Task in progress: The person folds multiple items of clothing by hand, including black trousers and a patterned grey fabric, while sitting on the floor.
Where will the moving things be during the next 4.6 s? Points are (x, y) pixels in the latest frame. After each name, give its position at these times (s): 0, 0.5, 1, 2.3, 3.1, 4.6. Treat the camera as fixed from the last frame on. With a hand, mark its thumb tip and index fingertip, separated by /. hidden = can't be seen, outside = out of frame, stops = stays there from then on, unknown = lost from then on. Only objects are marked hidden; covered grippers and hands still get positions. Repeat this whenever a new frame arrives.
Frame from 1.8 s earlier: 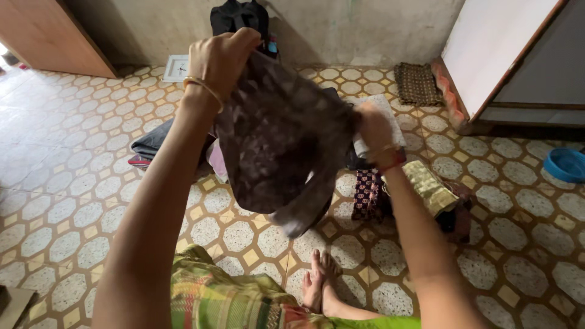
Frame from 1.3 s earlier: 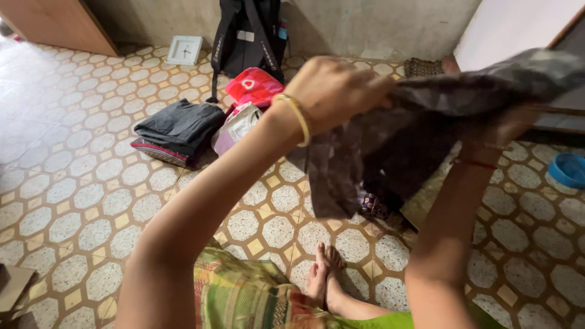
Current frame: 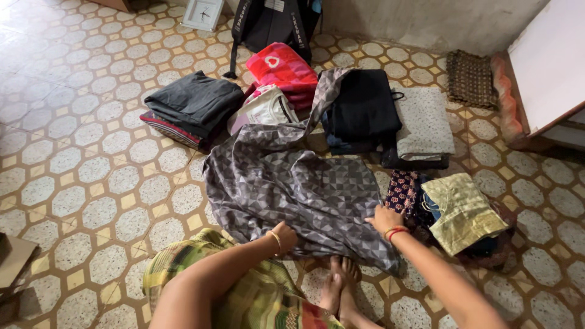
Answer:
grey geometric-patterned shirt: (294, 194) (293, 198) (307, 188) (308, 179) (292, 172) (299, 189)
left hand: (285, 255)/(287, 244) (264, 188)/(252, 189) (256, 162)/(250, 156) (252, 145)/(255, 147) (175, 129)/(184, 135) (211, 182)/(202, 181)
right hand: (365, 218)/(380, 212) (361, 203)/(374, 192) (396, 143)/(400, 140) (339, 223)/(344, 212) (351, 207)/(351, 206) (364, 230)/(378, 231)

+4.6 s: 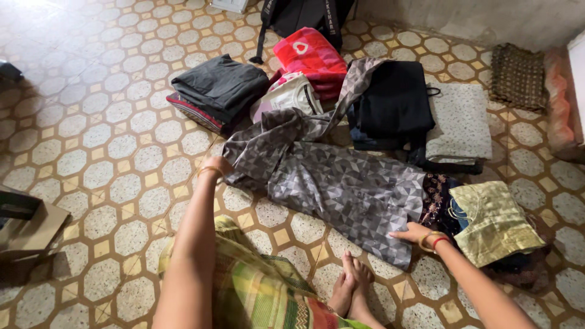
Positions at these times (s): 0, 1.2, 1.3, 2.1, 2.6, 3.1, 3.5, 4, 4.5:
grey geometric-patterned shirt: (322, 183) (313, 191) (310, 190) (310, 190) (313, 184) (307, 172) (310, 171) (319, 177) (315, 179)
left hand: (234, 168)/(225, 166) (205, 183)/(200, 181) (203, 189)/(197, 186) (273, 184)/(272, 159) (270, 170)/(257, 152) (266, 159)/(254, 149) (300, 182)/(296, 177) (333, 224)/(324, 208) (336, 238)/(333, 214)
right hand: (387, 232)/(401, 234) (410, 250)/(417, 249) (407, 260)/(418, 254) (368, 208)/(380, 194) (370, 194)/(385, 178) (374, 170)/(382, 156) (367, 212)/(378, 215) (376, 216)/(379, 214) (387, 215)/(388, 199)

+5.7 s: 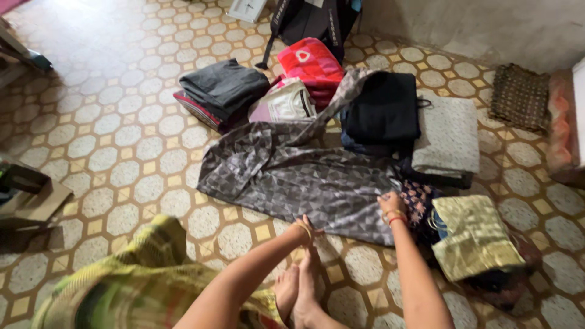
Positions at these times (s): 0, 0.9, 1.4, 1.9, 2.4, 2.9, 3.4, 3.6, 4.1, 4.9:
grey geometric-patterned shirt: (300, 183) (298, 178) (295, 175) (300, 181) (279, 185) (292, 182) stops
left hand: (306, 252)/(324, 229) (275, 198)/(272, 179) (251, 176)/(248, 163) (245, 118)/(246, 126) (286, 117)/(291, 125) (252, 180)/(250, 161) (249, 169)/(251, 169) (256, 191)/(257, 189) (237, 163)/(237, 165) (230, 171)/(219, 168)
right hand: (374, 194)/(382, 193) (341, 206)/(355, 188) (353, 204)/(368, 189) (354, 204)/(364, 192) (284, 162)/(300, 113) (330, 134)/(336, 143) (367, 146)/(370, 154) (371, 192)/(378, 200) (369, 212)/(378, 223) (371, 205)/(376, 215)

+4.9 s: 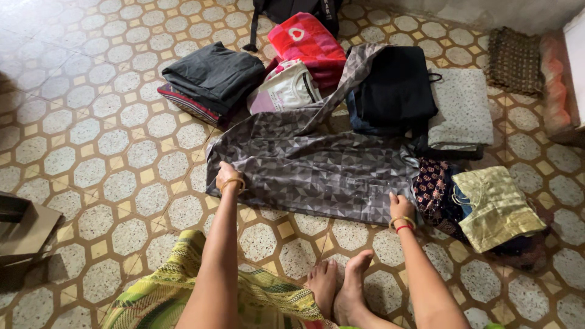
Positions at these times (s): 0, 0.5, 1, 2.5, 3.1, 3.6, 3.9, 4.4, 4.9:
grey geometric-patterned shirt: (309, 172) (309, 170) (308, 171) (311, 187) (310, 192) (311, 200) (306, 199) stops
left hand: (238, 169)/(226, 167) (311, 190)/(309, 171) (259, 176)/(246, 158) (264, 184)/(245, 168) (262, 190)/(241, 174) (293, 167)/(283, 147) (283, 167)/(279, 149) (275, 157)/(265, 141) (276, 159)/(265, 142)
right hand: (390, 186)/(395, 196) (320, 196)/(326, 178) (346, 193)/(359, 173) (370, 208)/(392, 194) (385, 205)/(394, 214) (371, 184)/(376, 188) (377, 172)/(384, 171) (426, 173)/(427, 169) (424, 185)/(450, 179)

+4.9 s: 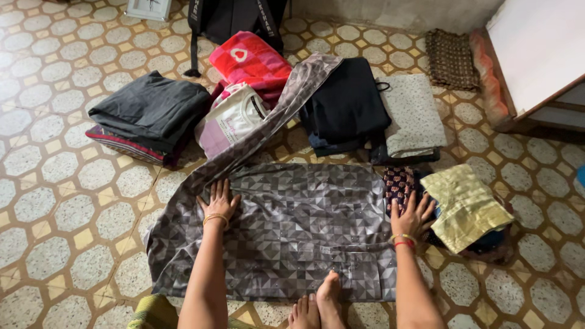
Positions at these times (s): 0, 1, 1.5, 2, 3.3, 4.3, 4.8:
pile of folded clothes topped with a gold blouse: (455, 212) (476, 211) stops
left hand: (240, 196)/(226, 178) (239, 195)/(225, 180) (235, 193)/(224, 179) (249, 202)/(229, 181) (275, 196)/(265, 175) (271, 202)/(257, 182) (272, 203)/(256, 183)
right hand: (392, 199)/(414, 189) (356, 175)/(359, 163) (341, 169)/(350, 158) (272, 219)/(271, 199) (288, 235)/(278, 217) (335, 181)/(345, 167) (292, 197)/(297, 181)

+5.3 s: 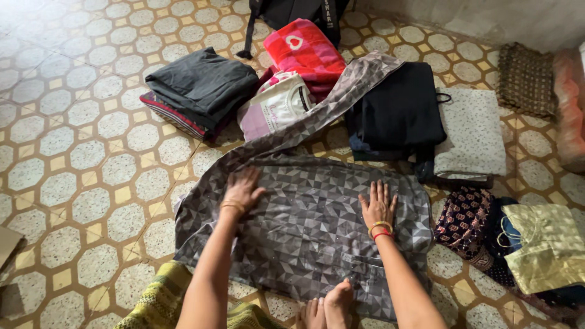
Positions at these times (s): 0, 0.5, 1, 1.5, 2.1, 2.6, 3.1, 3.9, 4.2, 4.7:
grey geometric-patterned shirt: (302, 227) (299, 225) (295, 223) (296, 227) (297, 244) (307, 249) (300, 244) (291, 227) (293, 225) (295, 226)
left hand: (266, 190)/(260, 169) (280, 185)/(271, 163) (244, 164)/(238, 156) (267, 132)/(266, 131) (229, 170)/(226, 165) (213, 197)/(202, 196) (215, 176)/(199, 186) (240, 175)/(224, 160) (246, 187)/(231, 172) (244, 184)/(230, 170)
right hand: (360, 195)/(374, 180) (313, 200)/(325, 181) (398, 194)/(413, 187) (391, 175)/(389, 172) (395, 224)/(397, 223) (385, 249)/(394, 242) (388, 219)/(392, 209) (315, 208)/(324, 188) (327, 198)/(347, 184) (379, 207)/(404, 201)

